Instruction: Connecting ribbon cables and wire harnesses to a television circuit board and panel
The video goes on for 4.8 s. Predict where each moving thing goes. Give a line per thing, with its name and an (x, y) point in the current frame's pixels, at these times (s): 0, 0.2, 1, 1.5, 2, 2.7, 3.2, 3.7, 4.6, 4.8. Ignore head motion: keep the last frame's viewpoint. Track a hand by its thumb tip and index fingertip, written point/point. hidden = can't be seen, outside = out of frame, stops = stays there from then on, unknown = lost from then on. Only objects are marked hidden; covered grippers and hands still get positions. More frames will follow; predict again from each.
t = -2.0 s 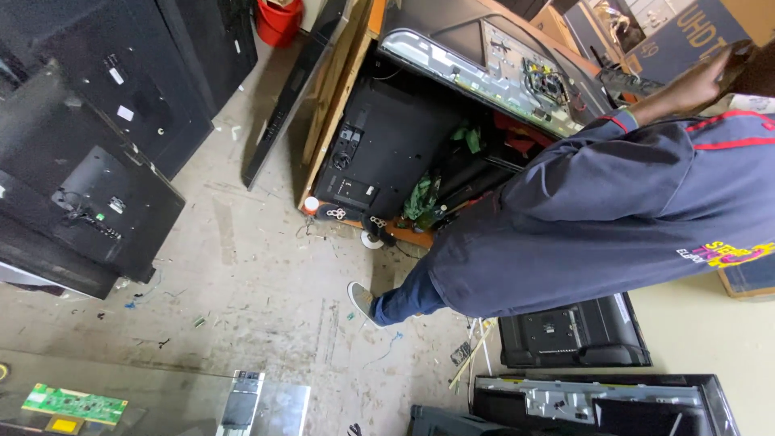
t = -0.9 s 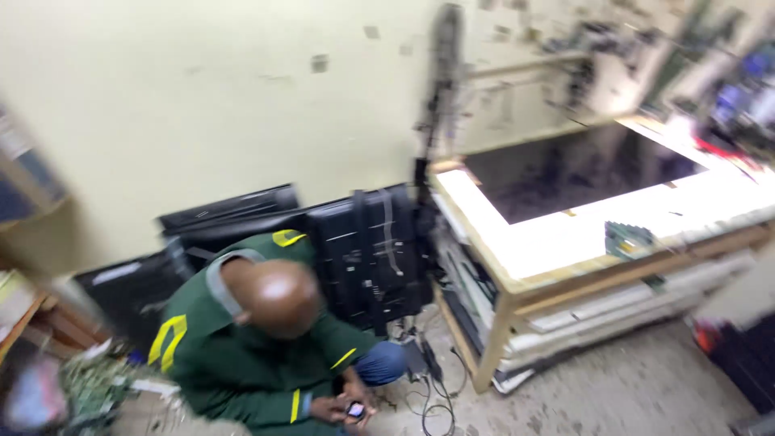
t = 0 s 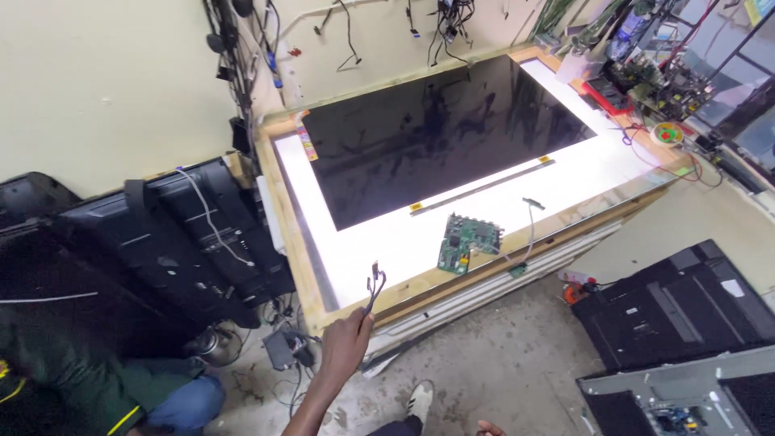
bunch of black wire harnesses: (372, 297) (417, 247) (446, 157) (455, 146) (448, 162) stops
black cable with blue and white ribbon end: hidden hidden hidden hidden hidden hidden outside (512, 3) (510, 118) (510, 123)
left hand: (371, 315)/(369, 325) (419, 253)/(408, 264) (453, 159)/(446, 167) (463, 145)/(457, 139) (533, 171)/(530, 165) unknown

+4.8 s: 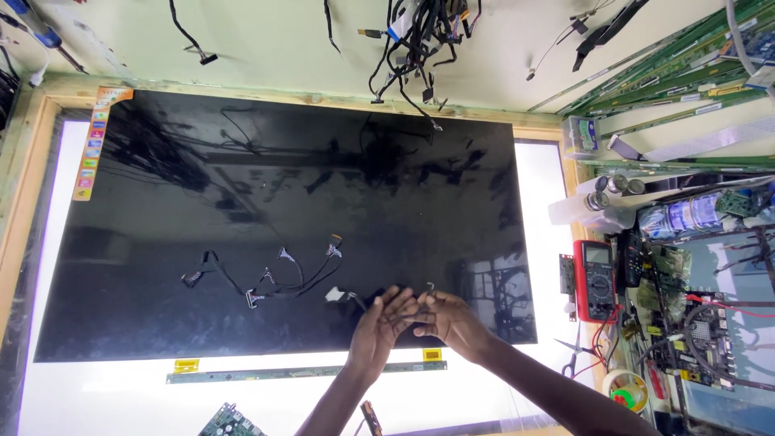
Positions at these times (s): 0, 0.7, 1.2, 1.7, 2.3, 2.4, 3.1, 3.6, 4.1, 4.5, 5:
black cable with blue and white ribbon end: (362, 304) (303, 305) (306, 305) (311, 303) (286, 312) (293, 313) (282, 318) (266, 332) (276, 329) (274, 332) (274, 337)
black cable with orange-tipped flat connector: hidden (449, 50) (435, 64) (427, 172) (333, 291) (346, 299) (337, 313) (318, 326) (326, 323) (324, 326) (323, 329)
left hand: (380, 299)/(398, 289) (327, 318)/(343, 336) (331, 318)/(348, 338) (348, 315)/(368, 314) (337, 311)/(345, 338) (345, 316)/(349, 346) (339, 332)/(341, 359) (314, 351)/(325, 371) (331, 343)/(334, 369) (327, 344)/(329, 371) (326, 346)/(328, 373)
right hand: (428, 301)/(418, 305) (449, 50)/(447, 33) (440, 75)/(442, 75) (447, 210)/(441, 210) (436, 124)/(433, 119) (469, 47)/(464, 51) (475, 1)/(476, 10) (457, 39)/(440, 40) (375, 87)/(399, 62) (378, 83)/(378, 63) (418, 66)/(426, 58)

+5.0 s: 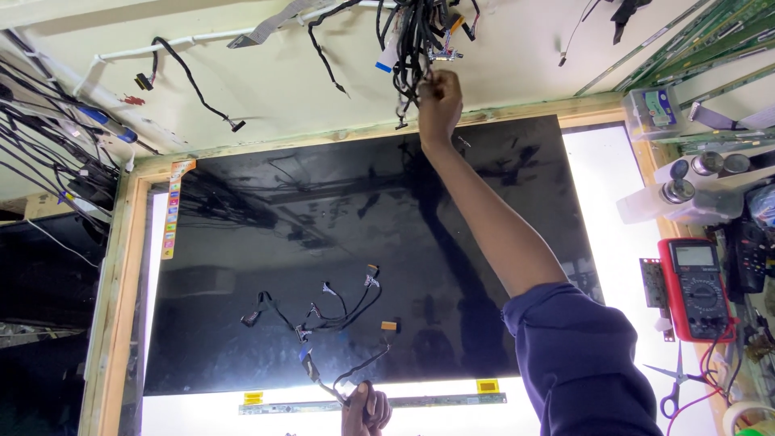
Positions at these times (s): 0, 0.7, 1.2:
right hand: (422, 86)/(427, 77) (429, 79)/(426, 65) (451, 58)/(449, 55)

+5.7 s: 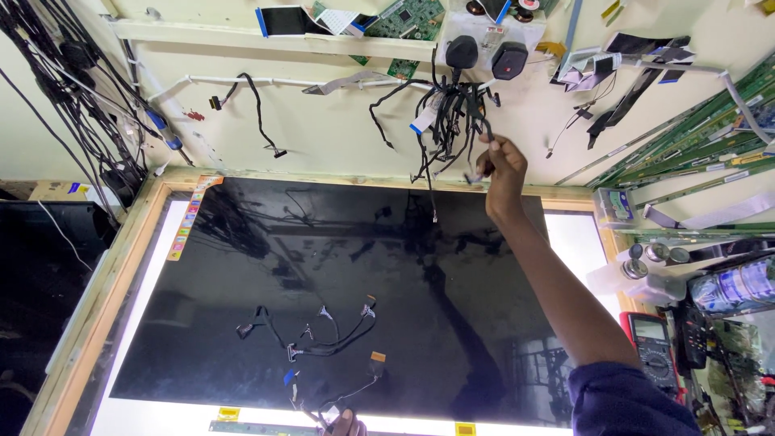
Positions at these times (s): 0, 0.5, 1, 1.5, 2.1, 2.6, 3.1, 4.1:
black cable with blue and white ribbon end: (297, 401) (292, 401) (309, 401) (280, 432) outside outside (382, 418) (428, 386)
black cable with orange-tipped flat connector: (352, 392) (350, 392) (378, 409) (365, 415) outside outside outside outside
black cable with wide gold-edged connector and coloured wires: (487, 133) (505, 126) (478, 302) outside outside outside outside outside
left hand: (344, 417)/(345, 431) (345, 412)/(350, 435) (362, 426)/outside outside/(377, 417) outside outside outside outside/(497, 419)
right hand: (492, 142)/(480, 141) (504, 138)/(500, 138) (483, 327)/(477, 328) outside outside outside outside outside/(488, 408)

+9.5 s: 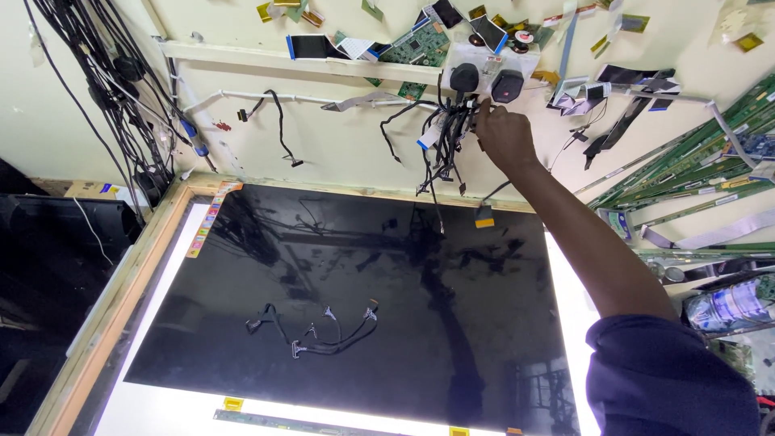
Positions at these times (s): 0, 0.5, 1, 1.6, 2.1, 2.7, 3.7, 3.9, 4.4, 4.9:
bunch of black wire harnesses: (311, 349) (311, 349) (314, 347) (358, 355) (402, 354) (404, 372) (389, 370) (389, 373) (396, 370) (399, 360)
black cable with orange-tipped flat connector: (496, 190) (447, 168) (421, 180) stops
right hand: (493, 122)/(488, 102) (472, 113)/(472, 108) (448, 185)/(443, 172) (362, 356)/(352, 353) (410, 358)/(398, 364) (414, 392)/(412, 400) (415, 394)/(406, 403) (408, 393)/(402, 401) (421, 378)/(416, 399) (432, 366)/(418, 368)

